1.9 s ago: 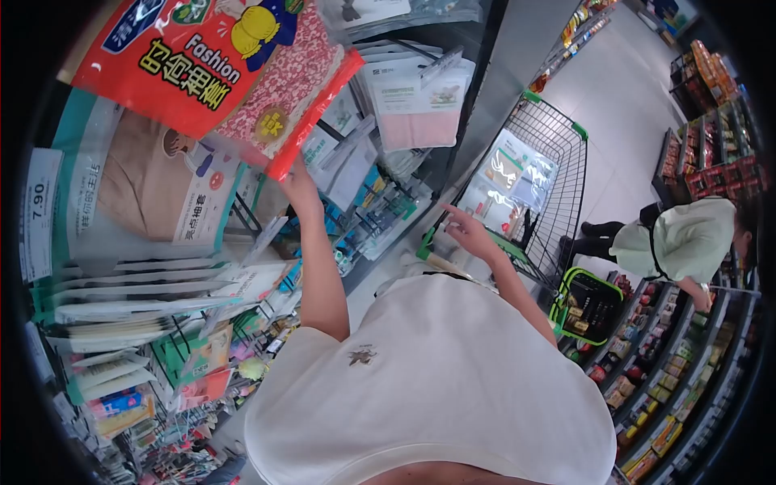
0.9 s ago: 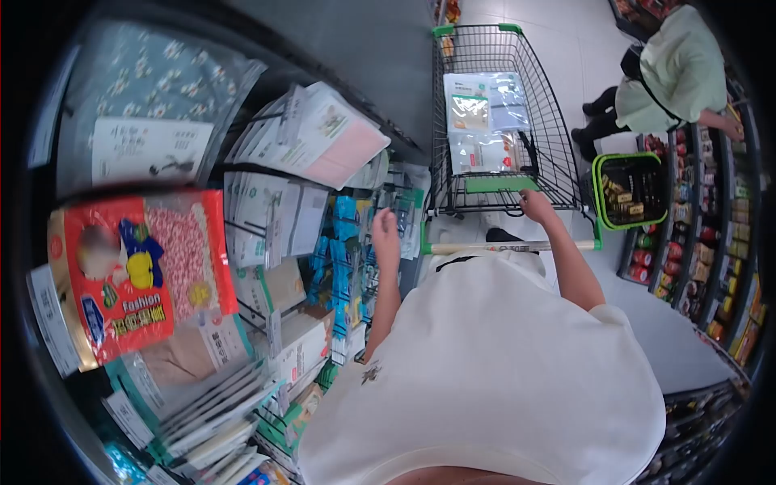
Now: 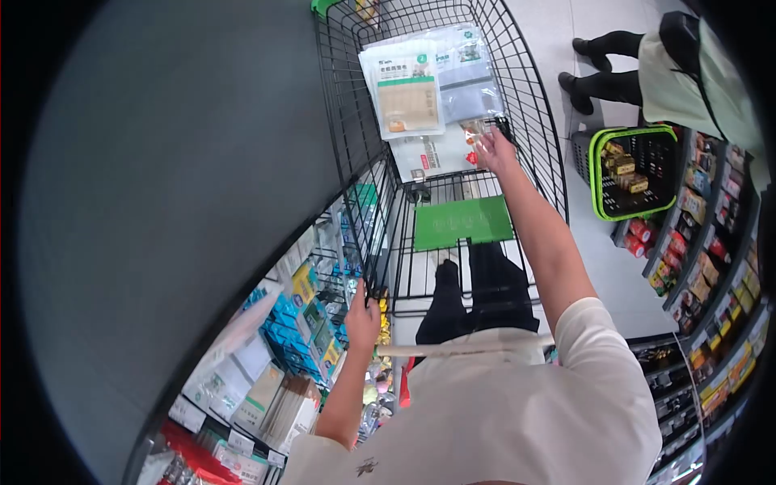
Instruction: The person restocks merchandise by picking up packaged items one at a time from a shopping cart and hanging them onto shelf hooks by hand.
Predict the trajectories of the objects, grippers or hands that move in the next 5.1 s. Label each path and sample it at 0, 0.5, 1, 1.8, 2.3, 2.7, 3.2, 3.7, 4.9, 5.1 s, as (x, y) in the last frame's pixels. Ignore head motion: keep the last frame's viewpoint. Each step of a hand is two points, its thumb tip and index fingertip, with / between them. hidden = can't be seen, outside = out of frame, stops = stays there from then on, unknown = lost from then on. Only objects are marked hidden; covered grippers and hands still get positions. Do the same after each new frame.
white laundry bag packet with grey stripe: (467, 76) (466, 81) (470, 89) (384, 372) (301, 386) (273, 405) (264, 399) (267, 405) (249, 386) (245, 386)
left hand: (371, 300)/(360, 280) (371, 298)/(360, 280) (369, 303)/(359, 283) (313, 386)/(318, 361) (271, 412)/(270, 397) (255, 436)/(252, 418) (246, 433)/(245, 415) (250, 439)/(247, 422) (236, 424)/(236, 405) (236, 423)/(239, 410)
right hand: (492, 127)/(488, 127) (479, 111)/(488, 108) (502, 130)/(498, 135) (486, 406)/(472, 407) (384, 409)/(372, 388) (344, 411)/(323, 392) (379, 394)/(363, 373) (408, 376)/(393, 357) (406, 370)/(392, 351) (441, 330)/(433, 311)

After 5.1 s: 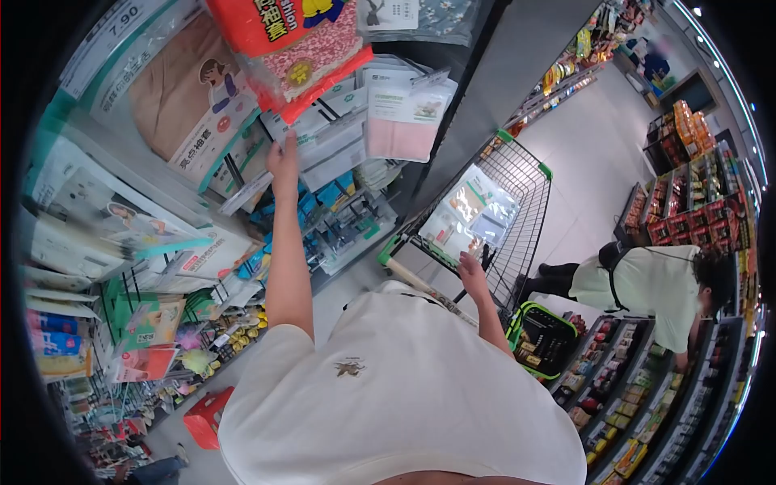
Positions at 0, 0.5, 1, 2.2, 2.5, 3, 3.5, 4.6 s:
white laundry bag packet with grey stripe: (496, 213) (496, 213) (496, 213) (502, 215) (512, 208) (520, 213) (466, 204) (347, 169)
left hand: (291, 133)/(295, 139) (301, 161)/(297, 170) (323, 190)/(301, 187) (418, 228)/(412, 233) (418, 228)/(411, 232) (417, 226)/(409, 223) (430, 174)/(439, 176) (300, 142)/(309, 137)
right hand: (459, 266)/(462, 253) (477, 282)/(477, 280) (475, 283)/(476, 283) (498, 239)/(493, 242) (505, 231)/(504, 234) (520, 236)/(519, 235) (485, 254)/(483, 247) (396, 172)/(392, 171)

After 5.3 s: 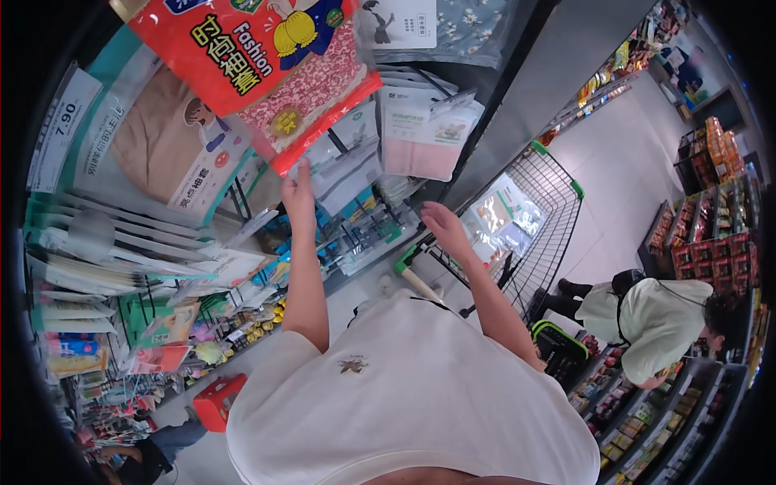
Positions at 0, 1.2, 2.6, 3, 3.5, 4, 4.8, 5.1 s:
bunch of white laundry bag packets: (521, 216) (521, 216) (532, 228) (524, 241) (475, 263) (438, 262) (375, 229) (369, 221)
left hand: (301, 162)/(308, 159) (441, 243)/(437, 231) (446, 241)/(441, 234) (439, 245)/(435, 238) (461, 241)/(459, 234) (418, 243)/(419, 236) (345, 224)/(314, 205) (323, 208)/(321, 198)
right hand: (426, 218)/(426, 204) (495, 298)/(495, 298) (528, 245)/(528, 246) (530, 258)/(526, 257) (497, 310)/(494, 301) (469, 287)/(469, 286) (411, 219)/(413, 209) (399, 214)/(403, 206)

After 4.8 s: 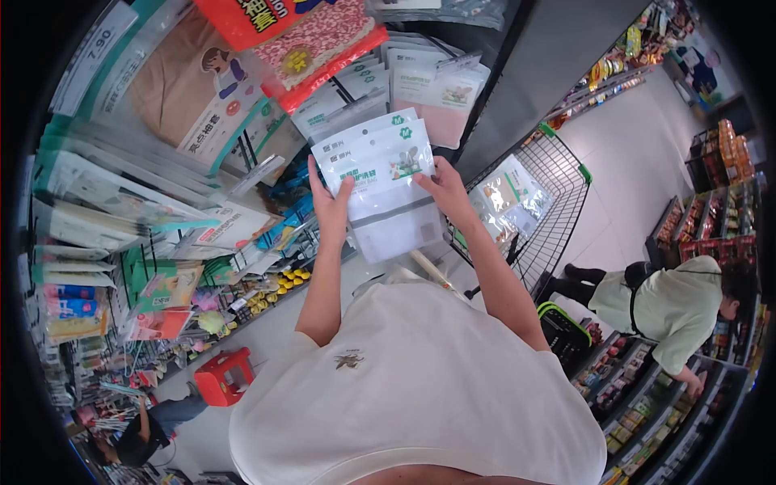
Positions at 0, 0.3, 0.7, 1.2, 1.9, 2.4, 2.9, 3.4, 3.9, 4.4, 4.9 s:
bunch of white laundry bag packets: (381, 187) (369, 181) (360, 171) (353, 159) (354, 154) (356, 154) (359, 158) (356, 153) (360, 152) (351, 137) (352, 128)
left hand: (350, 175)/(320, 158) (329, 159)/(328, 151) (325, 149)/(327, 143) (313, 131)/(317, 124) (308, 129)/(318, 125) (307, 127)/(318, 122) (306, 133)/(318, 128) (303, 122)/(317, 122) (307, 125)/(320, 121) (307, 130)/(315, 133) (318, 164)/(319, 163)
right hand: (416, 174)/(418, 166) (404, 169)/(408, 163) (397, 126)/(399, 120) (389, 109)/(392, 108) (385, 102)/(387, 103) (387, 102)/(391, 102) (385, 107)/(388, 108) (384, 99)/(385, 102) (387, 100)/(389, 103) (383, 98)/(386, 98) (382, 97)/(389, 94)

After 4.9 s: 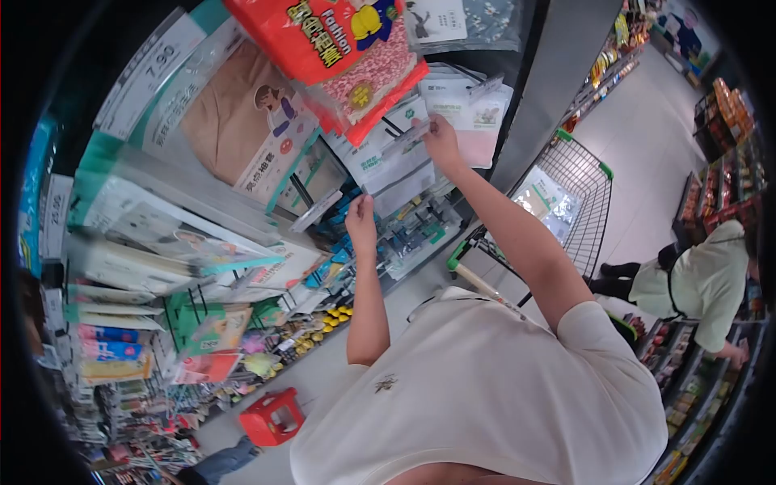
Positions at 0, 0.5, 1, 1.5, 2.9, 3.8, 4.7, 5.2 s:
beige steamer cloth packet: (536, 199) (536, 199) (536, 199) (536, 199) (550, 223) (455, 274) (355, 246) (355, 246)
left hand: (367, 197)/(366, 196) (376, 245)/(374, 239) (468, 239)/(463, 232) (481, 239)/(473, 240) (469, 257)/(463, 256) (402, 263)/(418, 256) (301, 233)/(306, 223) (305, 242)/(307, 229)
right hand: (418, 127)/(422, 123) (463, 208)/(462, 201) (539, 287)/(541, 284) (540, 263)/(543, 266) (541, 238)/(540, 242) (495, 291)/(500, 292) (402, 255)/(392, 236) (402, 260)/(390, 231)

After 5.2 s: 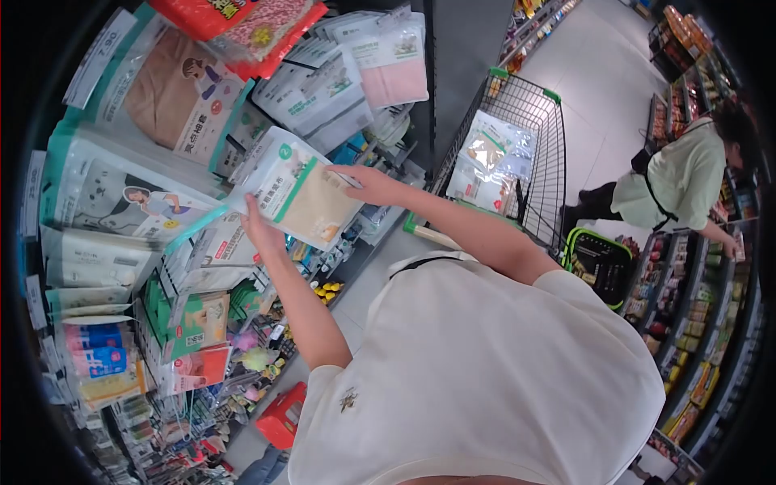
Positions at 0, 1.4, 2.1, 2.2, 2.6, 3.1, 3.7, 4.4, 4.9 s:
beige steamer cloth packet: (298, 189) (293, 184) (293, 183) (295, 183) (295, 183) (291, 186) (286, 187) stops
left hand: (249, 195)/(251, 186) (236, 184)/(238, 173) (238, 185)/(239, 175) (239, 185)/(239, 176) (239, 184)/(239, 173) (237, 182)/(238, 174) (239, 187)/(242, 176) stops
right hand: (348, 193)/(330, 168) (339, 183)/(318, 158) (341, 179)/(322, 153) (342, 181)/(323, 155) (340, 180)/(321, 153) (291, 178)/(271, 154) (276, 184)/(258, 165) (281, 178)/(260, 165) (281, 178)/(258, 167)

